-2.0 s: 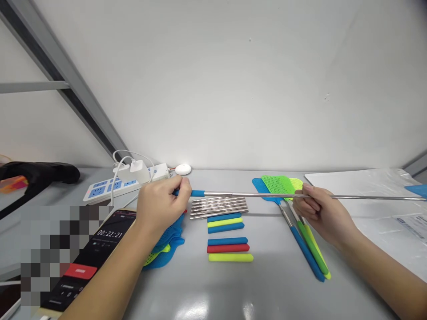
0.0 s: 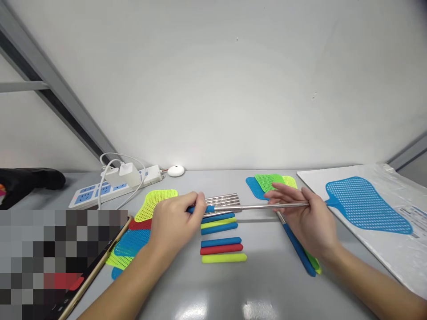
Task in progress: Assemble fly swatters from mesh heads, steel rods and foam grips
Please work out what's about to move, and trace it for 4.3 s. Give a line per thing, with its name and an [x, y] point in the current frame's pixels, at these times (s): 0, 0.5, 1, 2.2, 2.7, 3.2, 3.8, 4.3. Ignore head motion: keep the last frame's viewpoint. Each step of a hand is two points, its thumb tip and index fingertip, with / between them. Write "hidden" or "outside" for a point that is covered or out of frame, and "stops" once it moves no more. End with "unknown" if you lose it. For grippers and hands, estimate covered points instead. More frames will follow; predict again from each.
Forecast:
blue telescopic fly swatter: [290, 205] [278, 200] [295, 208] [318, 229] [273, 199] [285, 189] [317, 217] [307, 206]
left hand: [197, 194]/[186, 215] [183, 185]/[171, 206] [203, 198]/[188, 219] [262, 247]/[244, 261] [259, 234]/[264, 269] [256, 246]/[259, 253] [246, 239]/[243, 255] [242, 232]/[238, 248]
right hand: [303, 185]/[277, 184] [330, 181]/[288, 181] [313, 190]/[290, 182] [296, 208]/[266, 204] [273, 227]/[255, 223] [289, 189]/[295, 209] [316, 221]/[322, 238] [313, 225]/[323, 245]

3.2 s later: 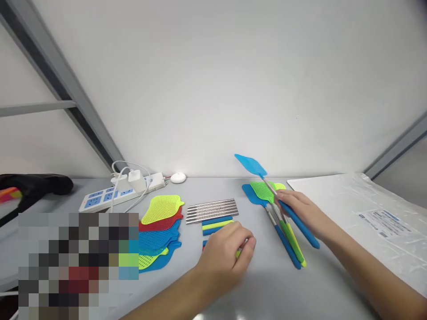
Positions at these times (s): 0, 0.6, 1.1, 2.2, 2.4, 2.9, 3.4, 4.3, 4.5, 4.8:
blue telescopic fly swatter: [275, 193] [304, 218] [296, 210] stops
telescopic steel rod: [211, 202] [211, 202] [211, 202] [211, 202] [211, 202] [208, 205] [219, 189] [226, 178] stops
left hand: [252, 240]/[254, 247] [243, 235]/[241, 249] [240, 230]/[237, 244] [263, 274]/[251, 276] [273, 286]/[260, 282] outside [262, 280]/[250, 277] [217, 198]/[216, 202] [209, 181]/[206, 180] [210, 178]/[208, 181]
right hand: [278, 193]/[283, 209] [304, 222]/[309, 237] [301, 225]/[310, 244] [252, 207]/[262, 217] [215, 201]/[215, 202] [209, 202]/[212, 205] [223, 190]/[223, 190] [238, 183]/[240, 179] unknown

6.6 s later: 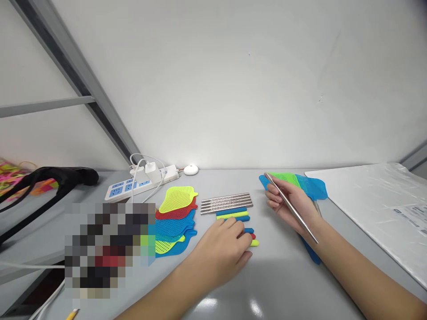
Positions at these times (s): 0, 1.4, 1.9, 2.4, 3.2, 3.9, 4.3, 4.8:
telescopic steel rod: [292, 208] [255, 224] [262, 220] [277, 196] [306, 206] [289, 207] [286, 204] [270, 231]
yellow-green foam grip: [252, 243] [218, 201] [232, 215] [244, 219] [276, 226] [273, 225] [272, 224] hidden
left hand: [248, 252]/[246, 247] [219, 193]/[217, 197] [237, 212]/[231, 214] [244, 225]/[248, 221] [247, 238]/[239, 234] [248, 230]/[242, 219] [250, 232]/[242, 219] [213, 197]/[209, 193]
right hand: [273, 178]/[272, 180] [249, 225]/[242, 223] [252, 222]/[246, 217] [258, 215]/[251, 206] [333, 184]/[305, 207] [284, 192]/[285, 215] [278, 194]/[277, 216] [256, 232]/[262, 241]

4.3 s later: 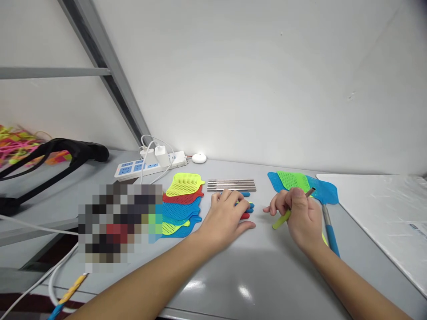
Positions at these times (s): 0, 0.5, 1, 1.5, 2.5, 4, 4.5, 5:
telescopic steel rod: [300, 202] [280, 227] [269, 238] [266, 239] [266, 216] [273, 217] [273, 246] [299, 196]
yellow-green foam grip: [282, 220] hidden hidden hidden [308, 233] [316, 226] hidden hidden
yellow-green mesh swatter head: [184, 184] [184, 184] [190, 184] [193, 184] [228, 189] [223, 197] [226, 228] [266, 165]
left hand: [255, 226]/[248, 212] [221, 187]/[217, 182] [202, 188]/[195, 181] [207, 189]/[197, 176] [237, 206]/[241, 181] [226, 182]/[222, 181] [223, 219]/[234, 217] [248, 183]/[242, 174]
right hand: [293, 191]/[288, 213] [264, 226]/[270, 236] [260, 239]/[260, 239] [257, 243]/[254, 240] [256, 214]/[250, 205] [259, 217]/[253, 210] [256, 239]/[254, 253] [284, 190]/[282, 191]

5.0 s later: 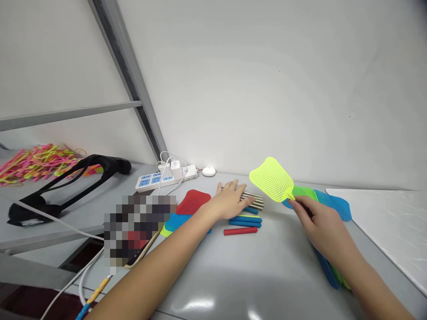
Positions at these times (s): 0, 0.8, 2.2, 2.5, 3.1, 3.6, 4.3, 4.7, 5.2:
telescopic steel rod: [306, 210] [300, 209] [279, 209] [275, 218] [271, 211] [257, 198] [240, 190] [226, 182] [217, 191]
yellow-green foam grip: hidden hidden [314, 210] [314, 210] [315, 210] [316, 210] hidden hidden [340, 220]
yellow-green mesh swatter head: [272, 180] [268, 182] [240, 182] [239, 179] [229, 173] [197, 163] [155, 153] [116, 150] [119, 166]
left hand: [255, 196]/[250, 186] [256, 208]/[249, 197] [241, 184]/[242, 179] [247, 188]/[250, 185] [253, 193]/[259, 195] [225, 178]/[232, 182] [207, 170]/[217, 179] [160, 156]/[173, 165] [221, 180]/[235, 193]
right hand: [291, 203]/[289, 204] [286, 204]/[286, 206] [278, 211]/[280, 222] [271, 213]/[273, 234] [272, 212]/[280, 232] [275, 216]/[277, 220] [277, 213]/[282, 220] [296, 206]/[298, 208] [284, 211]/[284, 210]

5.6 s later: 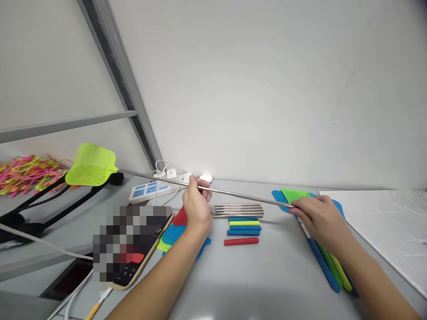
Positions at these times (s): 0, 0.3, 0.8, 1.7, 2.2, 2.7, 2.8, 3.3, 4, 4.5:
telescopic steel rod: [213, 190] [217, 187] [216, 189] [227, 200] [254, 196] [271, 200] [273, 199] [278, 202] [257, 202] [248, 216]
yellow-green foam grip: hidden hidden hidden [372, 221] [385, 210] [392, 211] [392, 211] hidden hidden [277, 226]
yellow-green mesh swatter head: [92, 165] [83, 166] [126, 182] [110, 180] [125, 185] [146, 193] [149, 189] [179, 194] [164, 187] [195, 197]
left hand: [193, 175]/[205, 187] [179, 170]/[188, 181] [188, 177]/[201, 185] [232, 189]/[238, 206] [174, 179]/[193, 186] [204, 186]/[220, 193] [199, 182]/[217, 189] [194, 188]/[211, 189] [181, 182]/[198, 181] [223, 200]/[247, 209]
right hand: [292, 209]/[293, 210] [307, 202]/[307, 202] [318, 196]/[315, 195] [287, 211]/[290, 210] [308, 205]/[308, 205] [306, 206]/[308, 206] [311, 206]/[312, 205] [307, 207]/[308, 207] [292, 214]/[296, 215] [267, 230]/[271, 232]

